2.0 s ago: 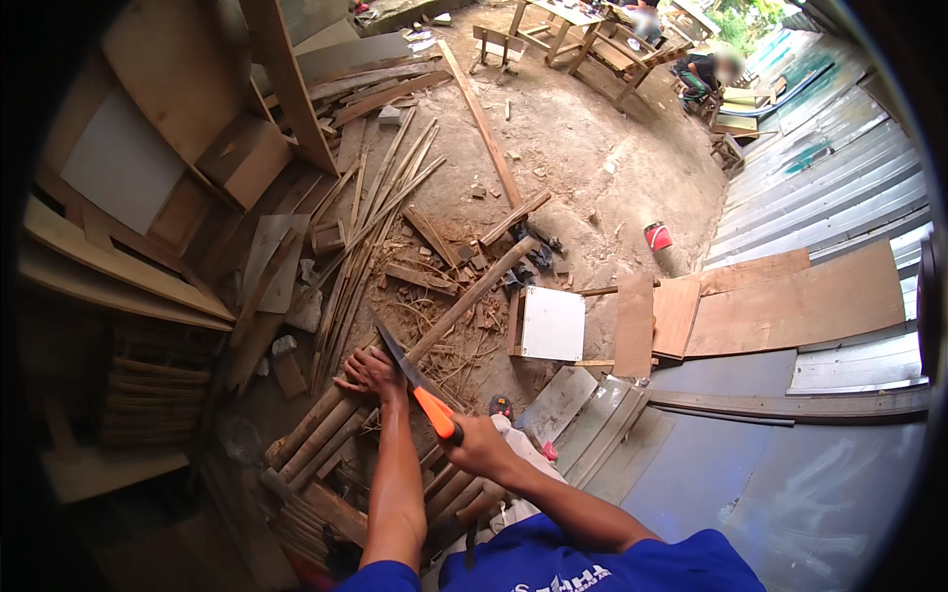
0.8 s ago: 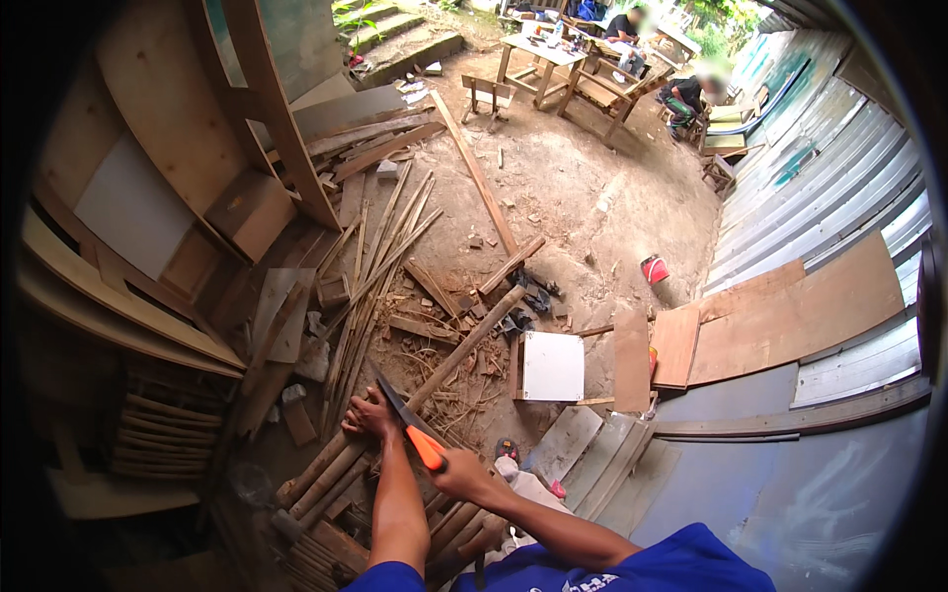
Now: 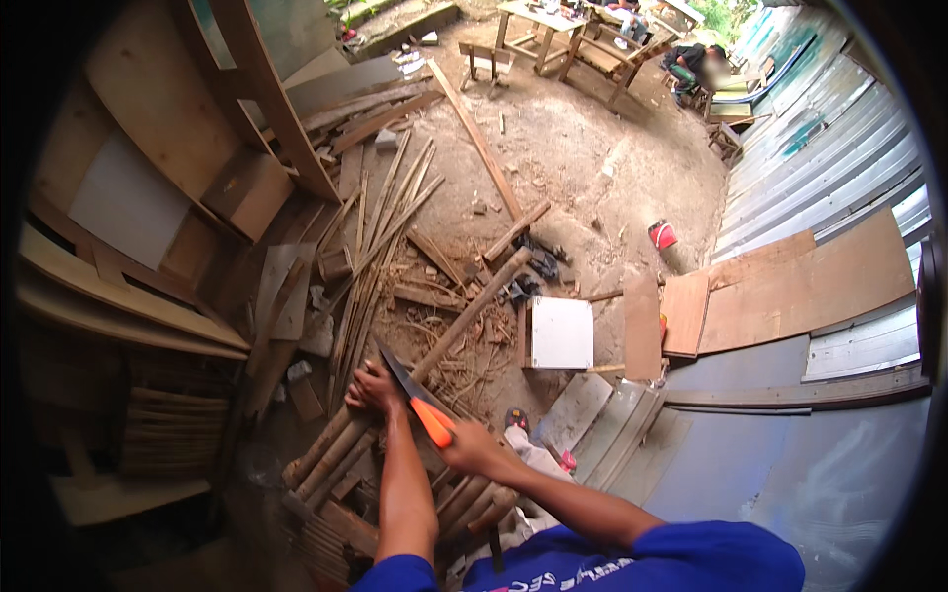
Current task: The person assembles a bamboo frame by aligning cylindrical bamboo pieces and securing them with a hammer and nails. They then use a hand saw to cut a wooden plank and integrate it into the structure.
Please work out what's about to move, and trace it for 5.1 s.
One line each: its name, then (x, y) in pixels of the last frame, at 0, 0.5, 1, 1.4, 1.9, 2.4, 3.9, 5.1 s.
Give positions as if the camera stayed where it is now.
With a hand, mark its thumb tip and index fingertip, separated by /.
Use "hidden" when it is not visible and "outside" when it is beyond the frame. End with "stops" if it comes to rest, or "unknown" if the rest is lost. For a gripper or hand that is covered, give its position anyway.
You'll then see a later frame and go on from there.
hand saw with orange handle: (412, 392) (413, 391) (415, 392) (471, 443) (471, 450) (462, 438) (462, 429) (430, 411)
right hand: (438, 448)/(448, 444) (434, 443)/(437, 436) (432, 434)/(442, 431) (509, 496)/(517, 491) (505, 505)/(512, 501) (497, 492)/(501, 482) (496, 475)/(499, 468) (456, 463)/(457, 451)

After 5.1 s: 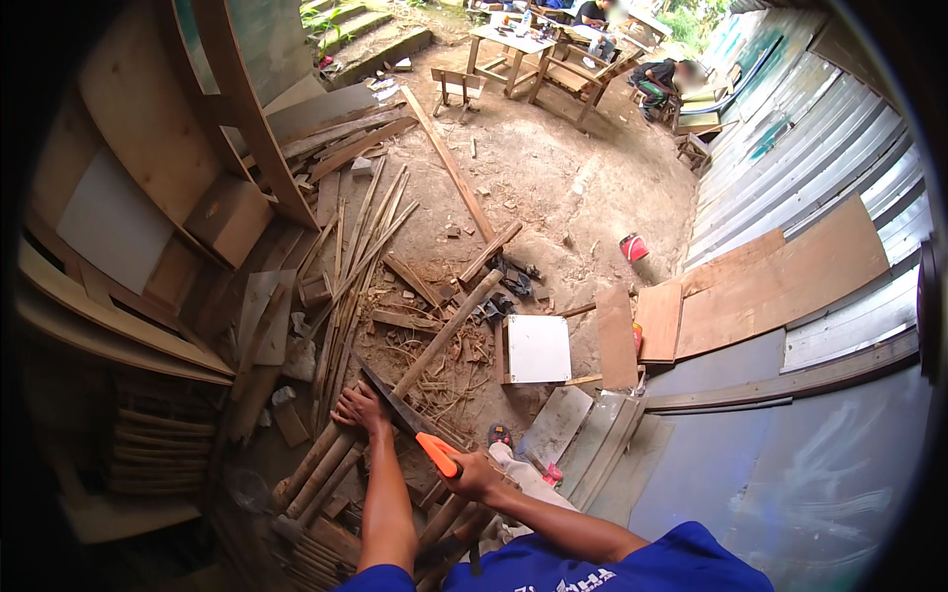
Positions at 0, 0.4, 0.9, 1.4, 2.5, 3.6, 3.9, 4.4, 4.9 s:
hand saw with orange handle: (413, 425) (411, 421) (420, 419) (450, 444) (403, 354) (379, 373) (435, 378) (535, 457) (455, 464)
left hand: (358, 380)/(351, 391) (359, 380)/(354, 393) (366, 379)/(358, 388) (368, 378)/(361, 386) (353, 388)/(349, 397) (351, 384)/(347, 393) (354, 376)/(341, 382) (523, 472)/(527, 443) (520, 556)/(512, 547)
right hand: (441, 473)/(441, 462) (448, 466)/(451, 460) (454, 456)/(458, 453) (493, 489)/(496, 485) (413, 392)/(415, 385) (416, 421)/(408, 405) (475, 422)/(464, 402) (550, 489)/(550, 475) (515, 531)/(512, 521)

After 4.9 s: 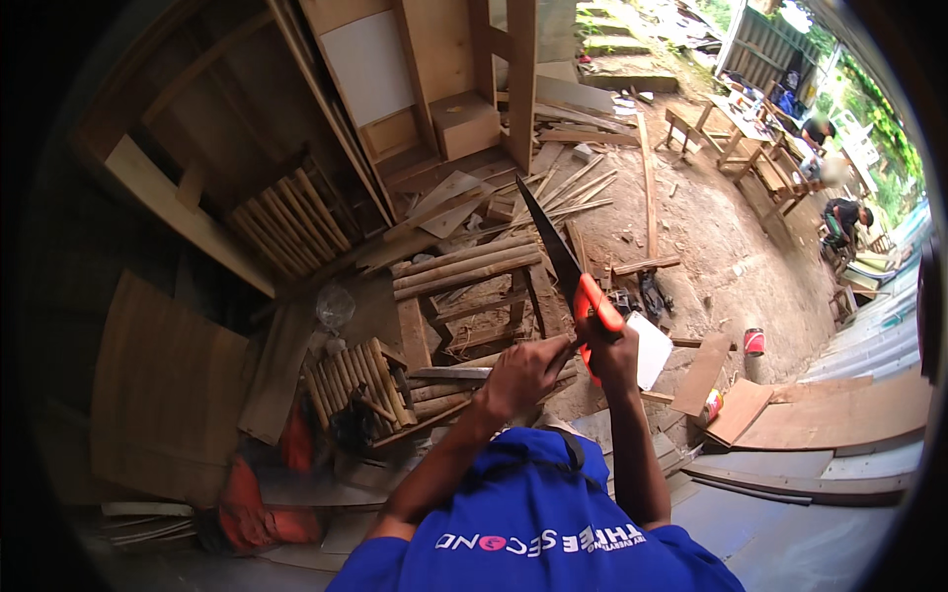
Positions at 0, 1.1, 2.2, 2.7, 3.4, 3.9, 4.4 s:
hand saw with orange handle: (569, 274) (611, 365) (653, 347) (644, 348) stops
split bamboo piece: hidden hidden (603, 368) (608, 376) (552, 330) (488, 356) (486, 361)
left hand: (568, 354)/(564, 351) (582, 385)/(574, 393) (584, 333)/(594, 341) (559, 360)/(569, 359) (498, 315)/(485, 313) (408, 370)/(403, 369) (410, 375)/(406, 375)
right hand: (584, 319)/(583, 322) (607, 369)/(608, 375) (625, 374)/(640, 369) (628, 385)/(631, 376) (632, 330)/(629, 325) (564, 339)/(564, 328) (564, 341)/(569, 332)

